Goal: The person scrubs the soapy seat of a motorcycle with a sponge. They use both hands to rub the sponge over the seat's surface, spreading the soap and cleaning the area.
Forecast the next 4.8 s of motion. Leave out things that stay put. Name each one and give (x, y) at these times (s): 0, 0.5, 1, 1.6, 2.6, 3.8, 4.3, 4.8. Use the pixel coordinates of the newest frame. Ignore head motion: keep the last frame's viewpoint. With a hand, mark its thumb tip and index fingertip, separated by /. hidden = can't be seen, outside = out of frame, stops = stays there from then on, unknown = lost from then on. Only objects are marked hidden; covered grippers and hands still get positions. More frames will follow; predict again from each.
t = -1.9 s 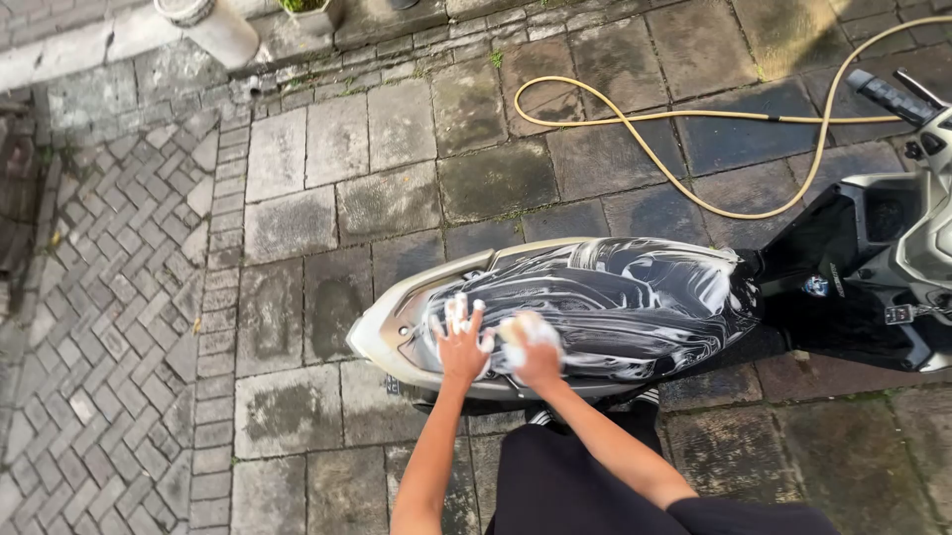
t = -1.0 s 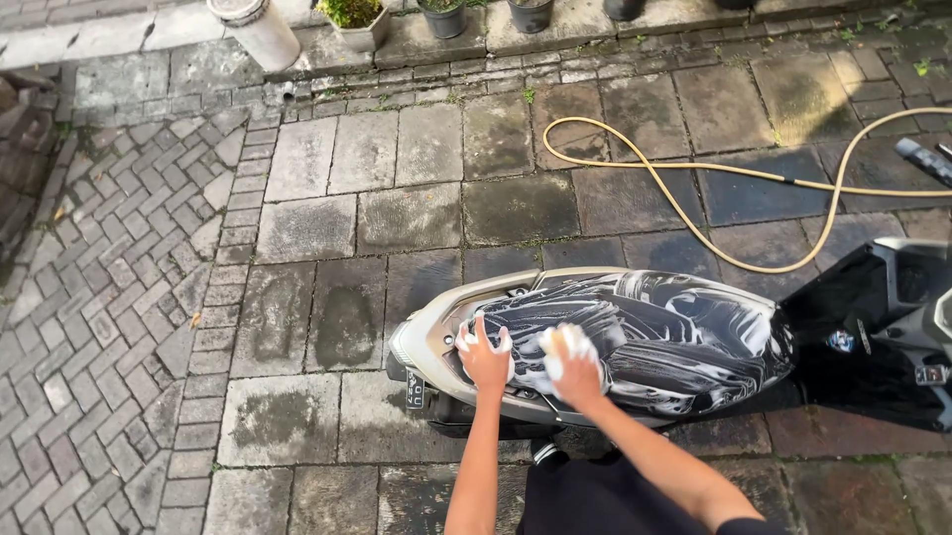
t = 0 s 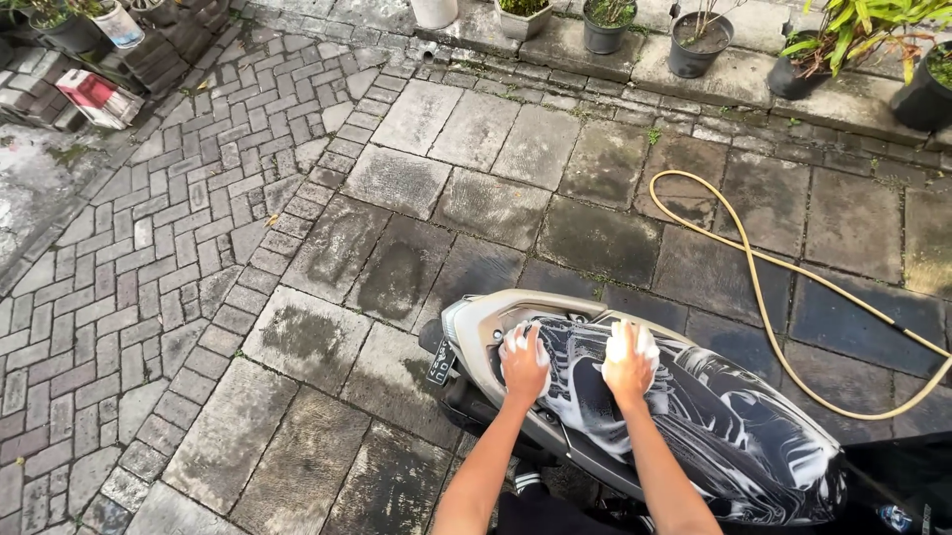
yellow soapy sponge: (628, 340) (628, 388) (741, 420) (732, 405) (624, 346) (551, 333) (559, 334) (602, 362)
left hand: (538, 339)/(536, 326) (540, 350)/(537, 322) (547, 346)/(531, 325) (607, 382)/(589, 355) (556, 339)/(549, 313) (558, 338)/(539, 311) (575, 352)/(571, 314) (620, 359)/(611, 355)
right hand: (610, 341)/(623, 324) (618, 411)/(620, 380) (710, 424)/(742, 397) (725, 437)/(724, 396) (603, 357)/(625, 329) (561, 352)/(562, 317) (593, 381)/(594, 354) (633, 400)/(632, 373)

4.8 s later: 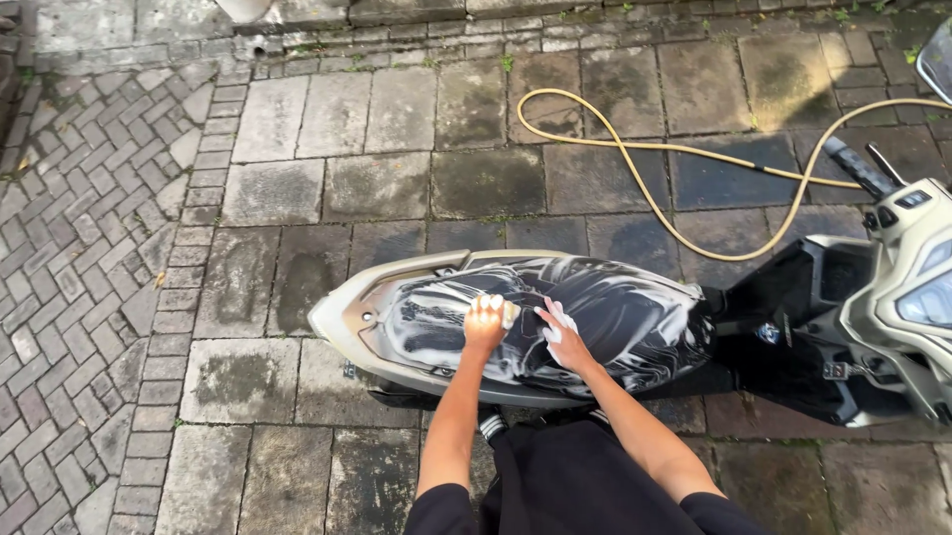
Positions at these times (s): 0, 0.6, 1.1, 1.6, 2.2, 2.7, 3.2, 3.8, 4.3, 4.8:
yellow soapy sponge: (497, 312) (412, 296) (522, 327) (475, 324) (459, 296) (520, 277) (506, 314) (467, 307) (560, 304) (585, 366)
left hand: (511, 303)/(502, 303) (435, 298)/(412, 281) (523, 303)/(512, 274) (456, 323)/(453, 297) (448, 314)/(441, 295) (447, 312)/(445, 289) (446, 309)/(443, 293) (442, 305)/(435, 289) (445, 313)/(441, 296) (454, 305)/(443, 287)
right hand: (544, 330)/(535, 307) (548, 334)/(546, 306) (529, 323)/(537, 287) (464, 334)/(462, 311) (452, 303)/(448, 279) (494, 288)/(514, 263) (502, 330)/(503, 299) (459, 322)/(455, 291) (541, 317)/(564, 287) (572, 375)/(576, 351)

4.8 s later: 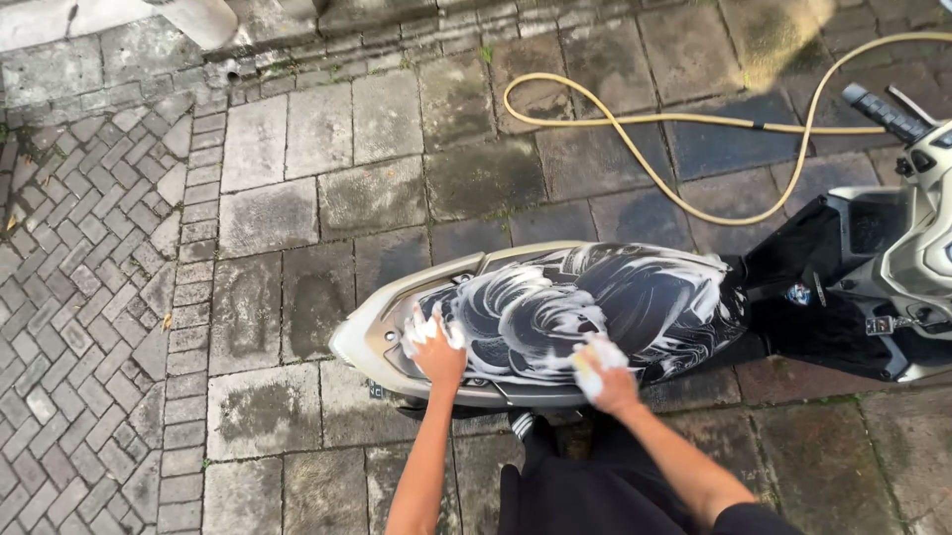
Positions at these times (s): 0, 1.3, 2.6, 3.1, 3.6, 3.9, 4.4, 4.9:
yellow soapy sponge: (589, 363) (679, 264) (539, 273) (486, 350) (564, 334) (451, 343) (485, 327) (472, 353)
left hand: (451, 323)/(437, 307) (442, 325)/(414, 318) (429, 323)/(397, 315) (417, 328)/(396, 326) (405, 345)/(375, 335) (398, 341)/(377, 336) (390, 341)/(378, 337) (389, 342)/(380, 336)
right hand: (577, 373)/(578, 349) (674, 257)/(682, 256) (534, 292)/(541, 259) (486, 371)/(482, 345) (547, 352)/(557, 316) (438, 355)/(455, 328) (485, 334)/(477, 314) (470, 379)/(456, 350)

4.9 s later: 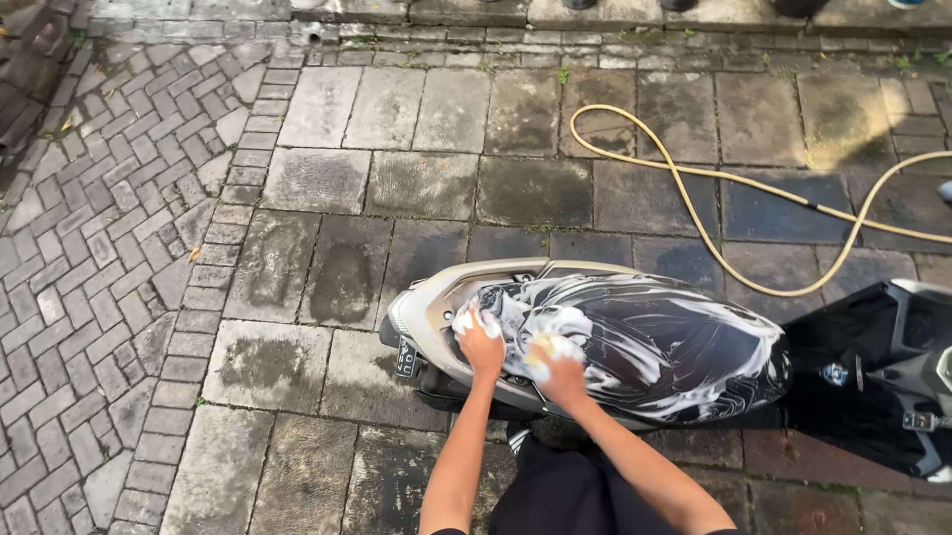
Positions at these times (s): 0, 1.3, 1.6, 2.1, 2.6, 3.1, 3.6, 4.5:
yellow soapy sponge: (544, 349) (634, 331) (558, 316) (580, 332) (644, 348) (682, 357) (733, 346) (689, 343)
left hand: (484, 312)/(476, 303) (492, 317)/(485, 304) (491, 320)/(484, 312) (583, 351)/(569, 324) (627, 357)/(642, 334) (660, 354)/(669, 341) (640, 332)/(637, 304) (532, 320)/(521, 293)
right hand: (536, 375)/(530, 342) (618, 340)/(631, 314) (551, 329)/(557, 312) (580, 337)/(595, 309) (653, 361)/(658, 338) (689, 363)/(688, 337) (736, 349)/(743, 326) (676, 360)/(693, 325)

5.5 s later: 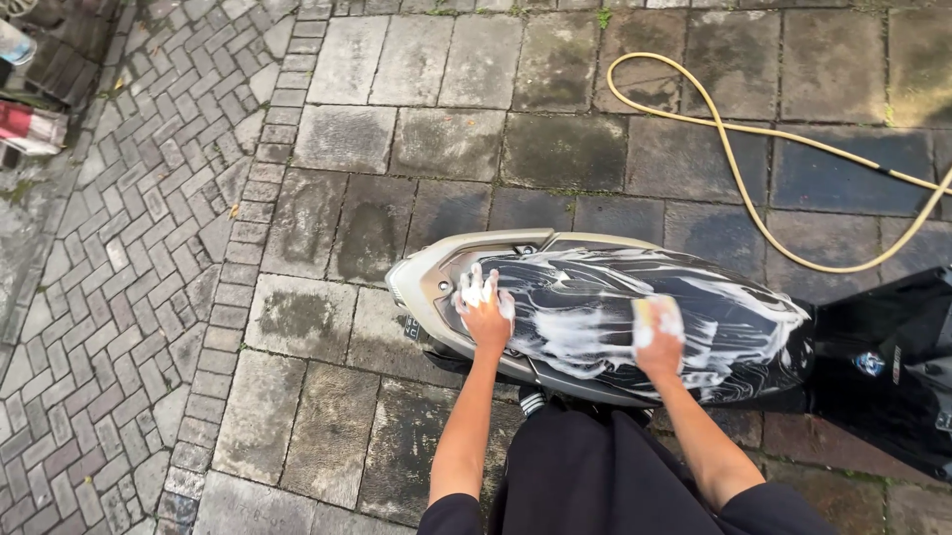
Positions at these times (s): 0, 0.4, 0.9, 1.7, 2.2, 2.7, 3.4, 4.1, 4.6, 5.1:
yellow soapy sponge: (650, 317) (614, 272) (630, 326) (591, 299) (649, 257) (539, 286) (587, 287) (579, 312) (665, 283) (581, 300)
right hand: (640, 331)/(653, 302) (593, 270)/(618, 250) (621, 344)/(627, 319) (585, 320)/(584, 297) (629, 262)/(654, 230) (527, 299)/(528, 275) (573, 299)/(579, 277) (573, 332)/(572, 308) (646, 299)/(670, 262) (571, 324)/(568, 304)

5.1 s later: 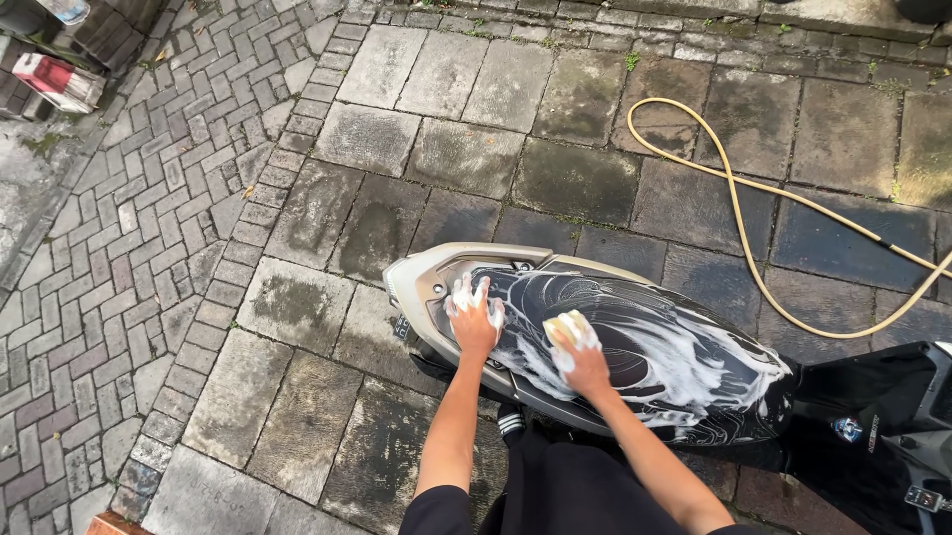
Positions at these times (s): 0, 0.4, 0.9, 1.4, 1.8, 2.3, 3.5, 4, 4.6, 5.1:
yellow soapy sponge: (565, 330) (638, 318) (572, 328) (570, 333) (571, 335) (655, 312) (555, 339) (644, 344) (615, 385) (590, 346)
left hand: (498, 301)/(486, 278) (501, 300)/(487, 276) (500, 301)/(483, 274) (544, 379)/(519, 354) (534, 335)/(530, 308) (491, 301)/(480, 276) (505, 345)/(491, 319) (502, 327)/(497, 296) stops
right hand: (552, 352)/(552, 332) (621, 330)/(639, 302) (552, 339)/(566, 317) (553, 349)/(562, 324) (556, 347)/(563, 325) (632, 322)/(665, 297) (538, 352)/(546, 328) (619, 354)/(653, 331) (599, 410)/(609, 376) (566, 363)/(597, 329)

